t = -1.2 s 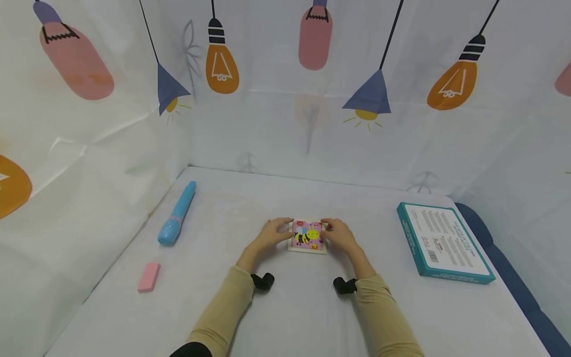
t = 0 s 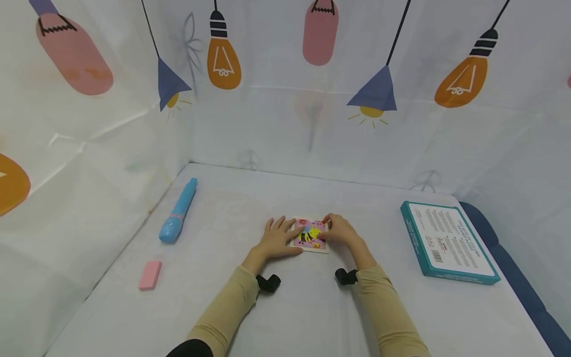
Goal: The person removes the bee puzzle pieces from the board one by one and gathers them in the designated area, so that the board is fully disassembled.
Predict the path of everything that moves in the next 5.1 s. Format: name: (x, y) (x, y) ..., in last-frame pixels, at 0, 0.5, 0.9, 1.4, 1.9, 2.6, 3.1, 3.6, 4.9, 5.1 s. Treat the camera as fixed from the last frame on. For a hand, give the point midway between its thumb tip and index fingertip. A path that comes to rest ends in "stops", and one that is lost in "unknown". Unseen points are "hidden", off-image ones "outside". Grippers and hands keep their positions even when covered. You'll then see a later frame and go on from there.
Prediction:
pink corner puzzle piece: (321, 225) (321, 225) (321, 225) (321, 225) (321, 225) (321, 225) (321, 224) (325, 219) (381, 233) (379, 233)
right hand: (322, 232) (322, 232) (322, 233) (323, 232) (322, 233) (321, 231) (321, 229) (328, 219) (388, 232) (388, 233)

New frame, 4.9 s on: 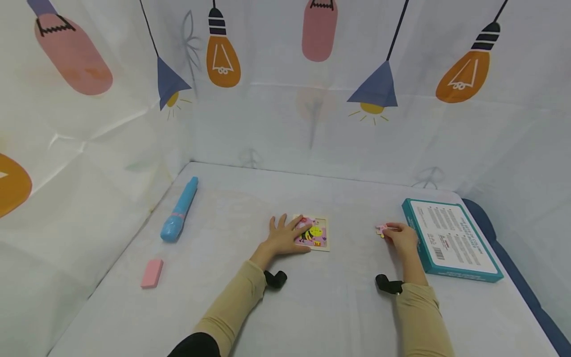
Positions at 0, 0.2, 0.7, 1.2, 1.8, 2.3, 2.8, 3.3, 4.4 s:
pink edge puzzle piece with wing tip: (312, 222) (312, 222) (312, 222) (312, 222) (312, 222) (312, 222) (313, 223) (314, 221) (345, 218)
right hand: (390, 230) (389, 231) (388, 231) (375, 220) (342, 216) (322, 220) (317, 225) (317, 225) (354, 218)

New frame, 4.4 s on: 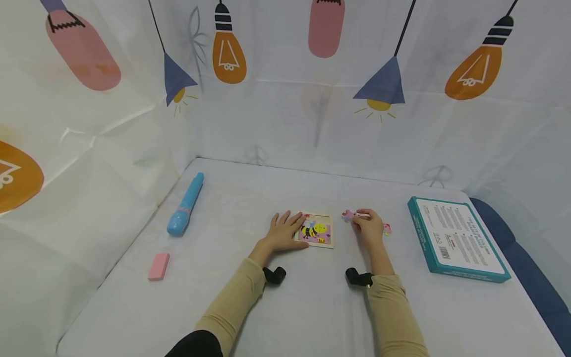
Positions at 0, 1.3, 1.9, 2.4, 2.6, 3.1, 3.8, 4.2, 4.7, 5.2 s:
pink edge puzzle piece with wing tip: (350, 215) (371, 224) stops
pink corner puzzle piece with red flower: (308, 218) (308, 218) (308, 218) (308, 218) (308, 218) (308, 218) (306, 219) (306, 218) (324, 209) (344, 213)
right hand: (358, 216) (381, 226) (367, 218) (344, 213) (336, 214) (315, 217) (309, 224) (309, 222) (326, 211) (349, 212)

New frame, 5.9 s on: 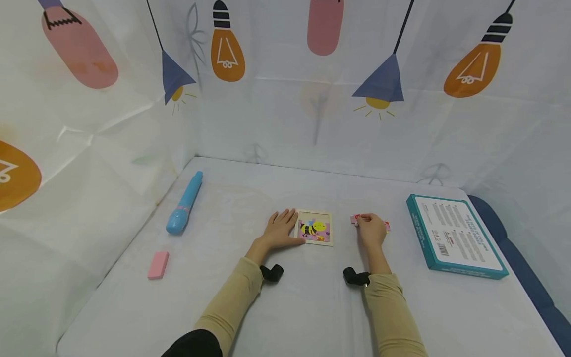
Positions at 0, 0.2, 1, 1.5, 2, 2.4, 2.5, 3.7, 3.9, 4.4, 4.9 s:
puzzle piece with yellow bee face: (322, 227) (322, 227) (322, 227) (321, 226) (322, 225) (340, 221) (346, 221) (385, 235) stops
right hand: (365, 219) (364, 218) (325, 224) (327, 229) (329, 227) (346, 222) (352, 222) (397, 236) (398, 235) (359, 219) (316, 225)

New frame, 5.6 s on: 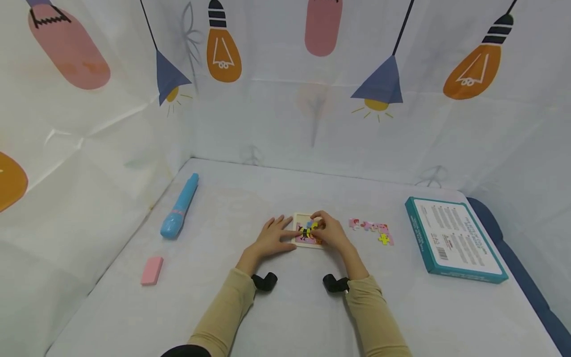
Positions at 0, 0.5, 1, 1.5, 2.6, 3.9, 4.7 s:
puzzle piece with bee body and wing: (311, 228) (333, 221) (360, 231) (372, 237) stops
puzzle piece with striped bee tail: (302, 231) (302, 231) (302, 231) (302, 231) (302, 231) (303, 230) (333, 227)
right hand: (312, 226) (334, 220) (368, 229) (379, 237) (325, 221) (305, 228) (339, 226)

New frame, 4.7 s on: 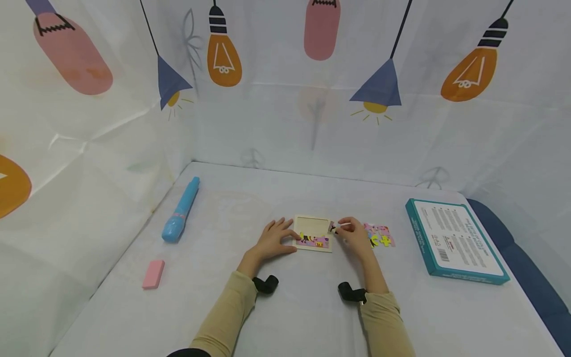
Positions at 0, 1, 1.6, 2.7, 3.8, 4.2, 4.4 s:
puzzle piece with striped bee tail: (334, 229) (359, 236) hidden (360, 237) stops
pink corner puzzle piece with orange flower: (322, 243) (322, 243) (322, 243) (323, 242) (348, 242) (374, 247) (385, 250)
right hand: (340, 228) (367, 237) (353, 232) (324, 243) (353, 237) (381, 241) (392, 247)

